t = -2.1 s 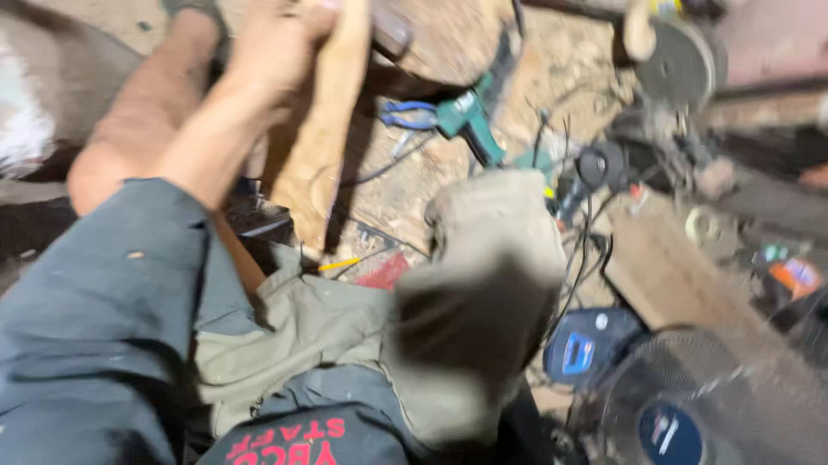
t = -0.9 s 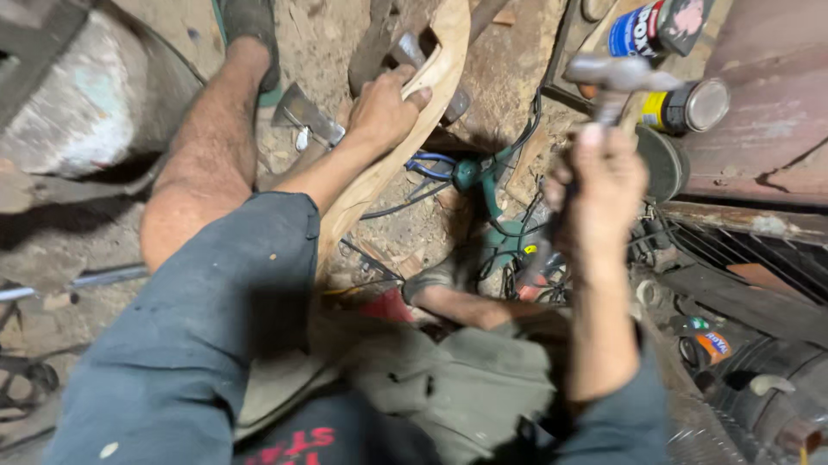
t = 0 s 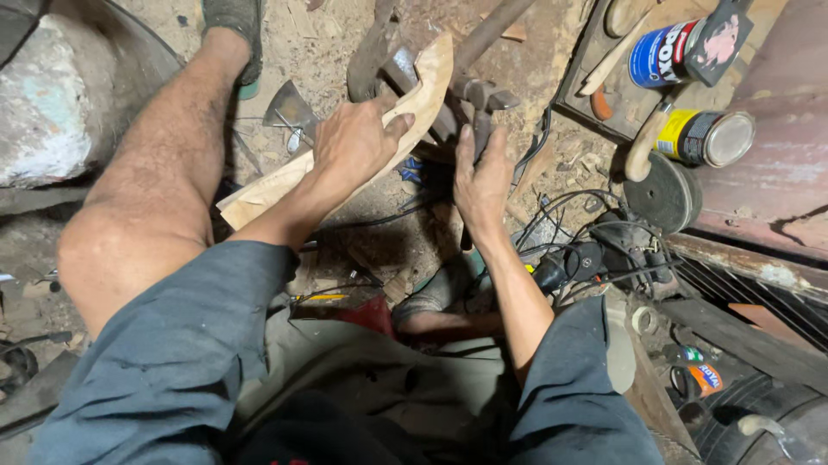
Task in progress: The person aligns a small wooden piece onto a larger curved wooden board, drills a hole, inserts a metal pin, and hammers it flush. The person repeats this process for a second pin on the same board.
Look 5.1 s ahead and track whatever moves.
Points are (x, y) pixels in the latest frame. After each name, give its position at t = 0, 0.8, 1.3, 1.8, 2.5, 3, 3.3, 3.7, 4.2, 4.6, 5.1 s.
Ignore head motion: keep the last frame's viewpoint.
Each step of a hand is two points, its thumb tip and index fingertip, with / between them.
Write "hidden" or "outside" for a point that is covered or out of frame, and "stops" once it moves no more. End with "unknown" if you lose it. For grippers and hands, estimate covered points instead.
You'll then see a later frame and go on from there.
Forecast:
curved wooden board: (344, 149) (344, 150) (344, 149) (349, 157) (407, 196) (383, 189) stops
small metal hammer: (479, 136) (467, 133) (481, 135) (499, 129) (489, 145) (492, 124) (474, 125) (471, 128) (481, 125) (465, 131) (473, 128)
left hand: (409, 118)/(396, 96) (409, 120)/(395, 102) (409, 121)/(397, 101) (409, 124)/(395, 108) (413, 126)/(444, 130) (416, 116)/(407, 105) (415, 117)/(406, 112) (417, 118)/(400, 122) (416, 113)/(407, 106) (417, 116)/(405, 111) (416, 117)/(407, 114)
right hand: (466, 130)/(480, 133) (462, 129)/(475, 132) (465, 133)/(480, 127) (476, 123)/(489, 119) (439, 148)/(474, 119) (471, 124)/(488, 130) (458, 122)/(471, 128) (455, 124)/(467, 115) (462, 122)/(474, 124) (455, 127)/(472, 125) (455, 126)/(470, 125)

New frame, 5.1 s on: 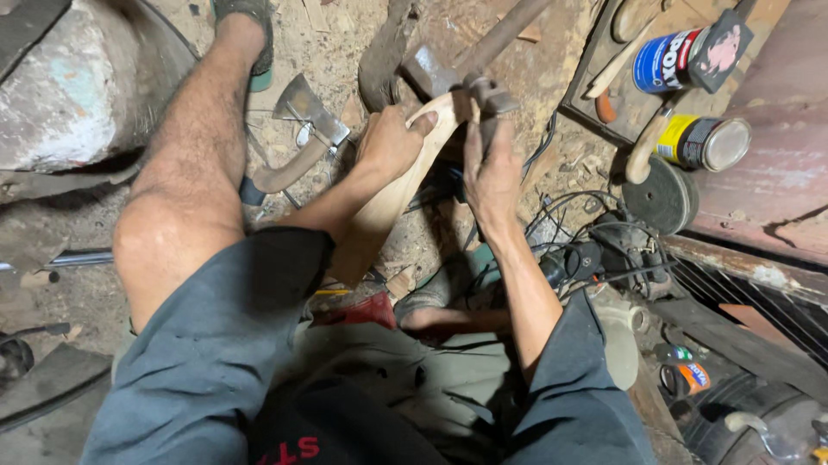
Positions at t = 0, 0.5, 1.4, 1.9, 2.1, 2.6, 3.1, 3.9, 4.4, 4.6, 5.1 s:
curved wooden board: (393, 190) (396, 191) (395, 192) (400, 197) (404, 203) (365, 155) (360, 156) (385, 177) (377, 190) stops
small metal hammer: (488, 132) (488, 133) (479, 139) (485, 136) (528, 126) (518, 146) (484, 158) (518, 146) (486, 132) (474, 127) (483, 119)
left hand: (431, 120)/(421, 117) (433, 120)/(422, 113) (433, 118)/(425, 113) (436, 122)/(426, 113) (455, 150)/(442, 113) (435, 142)/(440, 94) (434, 141)/(441, 87) (434, 107)/(423, 89) (437, 106)/(415, 87) (436, 106)/(414, 88) (441, 105)/(421, 87)
right hand: (470, 129)/(485, 129) (472, 132)/(486, 132) (471, 132)/(488, 127) (475, 132)/(484, 140) (511, 119)/(515, 118) (502, 140)/(504, 142) (475, 151)/(488, 152) (507, 141)/(500, 148) (476, 123)/(485, 130) (463, 120)/(477, 124) (472, 114)/(475, 107)

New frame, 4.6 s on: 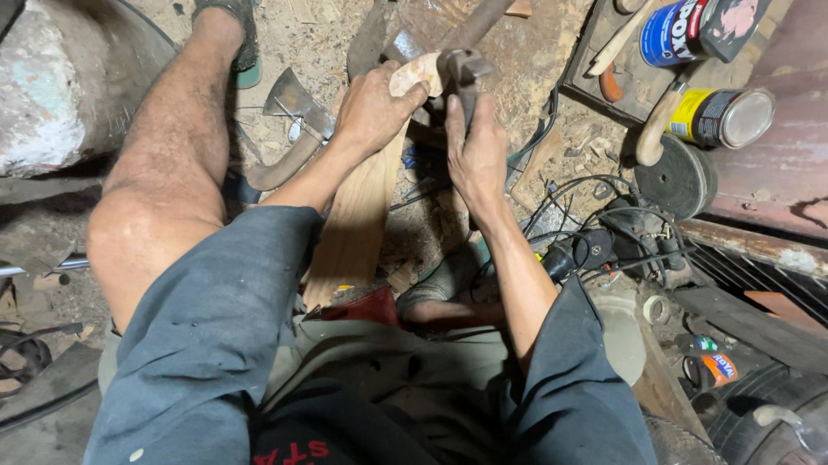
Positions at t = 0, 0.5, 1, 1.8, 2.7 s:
curved wooden board: (370, 181) (372, 181) (369, 183) (370, 182) (341, 128)
small metal hammer: (467, 110) (476, 101) (467, 111) (472, 108) (505, 115)
left hand: (426, 90)/(404, 71) (431, 88)/(411, 70) (434, 89)/(406, 69) (429, 91)/(410, 77) (410, 136)/(430, 92)
right hand: (455, 104)/(470, 107) (463, 96)/(468, 89) (462, 99)/(472, 97) (458, 101)/(474, 103) (492, 104)/(496, 105)

